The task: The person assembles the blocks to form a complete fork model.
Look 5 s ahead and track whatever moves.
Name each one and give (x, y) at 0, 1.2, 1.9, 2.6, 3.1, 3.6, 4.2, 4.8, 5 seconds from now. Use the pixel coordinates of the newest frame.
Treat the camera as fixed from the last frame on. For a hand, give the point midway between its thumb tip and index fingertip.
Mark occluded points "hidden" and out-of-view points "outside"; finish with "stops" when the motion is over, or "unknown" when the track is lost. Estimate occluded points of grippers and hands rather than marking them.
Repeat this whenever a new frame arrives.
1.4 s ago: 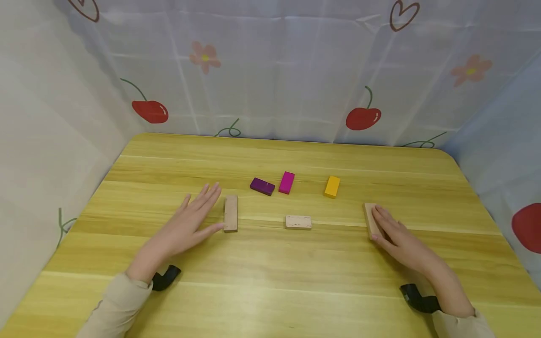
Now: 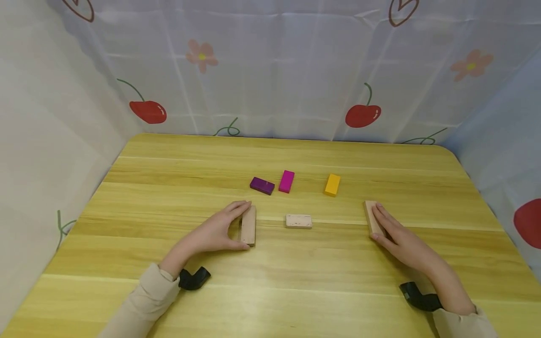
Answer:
long wooden block: (372, 218) (371, 215) (364, 196) (261, 195) (256, 202) stops
right hand: (374, 220) (376, 220) (374, 204) (272, 197) (264, 202) (261, 205) (275, 203) (305, 222) (306, 221)

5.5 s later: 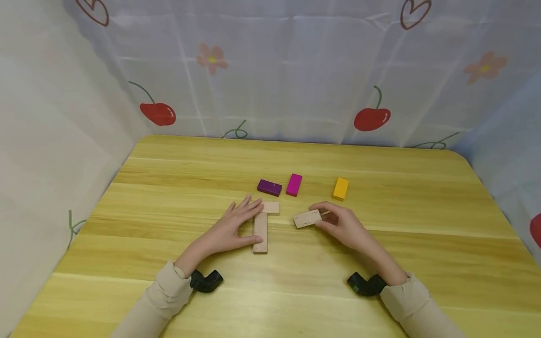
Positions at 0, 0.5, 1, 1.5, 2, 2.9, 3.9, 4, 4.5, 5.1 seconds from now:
short speckled wooden block: (308, 219) (297, 225) (277, 257) (267, 273) (266, 269) (260, 268) stops
right hand: (314, 216) (305, 219) (283, 244) (273, 260) (277, 259) (268, 269) (269, 263) (274, 250) (294, 183) (276, 188)

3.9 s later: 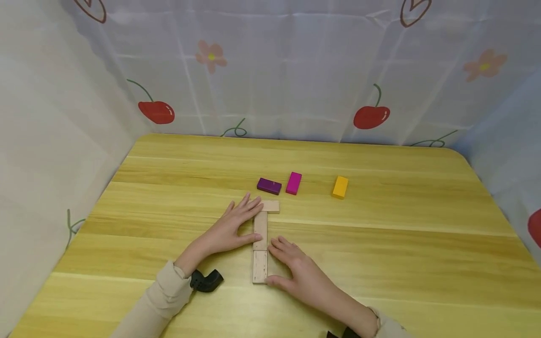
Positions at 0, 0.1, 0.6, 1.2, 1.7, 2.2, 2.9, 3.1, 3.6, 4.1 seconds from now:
purple block: (269, 186) (269, 186) (269, 186) (269, 185) (271, 179) (281, 180) (279, 186) (280, 187) (280, 192) (280, 194)
left hand: (264, 219) (265, 220) (266, 233) unknown
right hand: (269, 261) (274, 248) (294, 181) (276, 186) (276, 176) (291, 170) (282, 175) (283, 177) (283, 182) (297, 180)

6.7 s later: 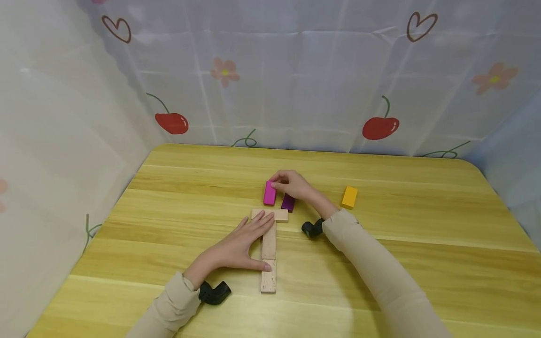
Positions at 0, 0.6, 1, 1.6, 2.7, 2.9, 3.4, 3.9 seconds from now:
yellow block: (349, 197) (349, 197) (349, 197) (349, 197) (348, 198) (349, 199) (340, 191) (278, 175)
right hand: (273, 184) (272, 190) (271, 193) (275, 185) (350, 197) (350, 197) (345, 182) (283, 165)

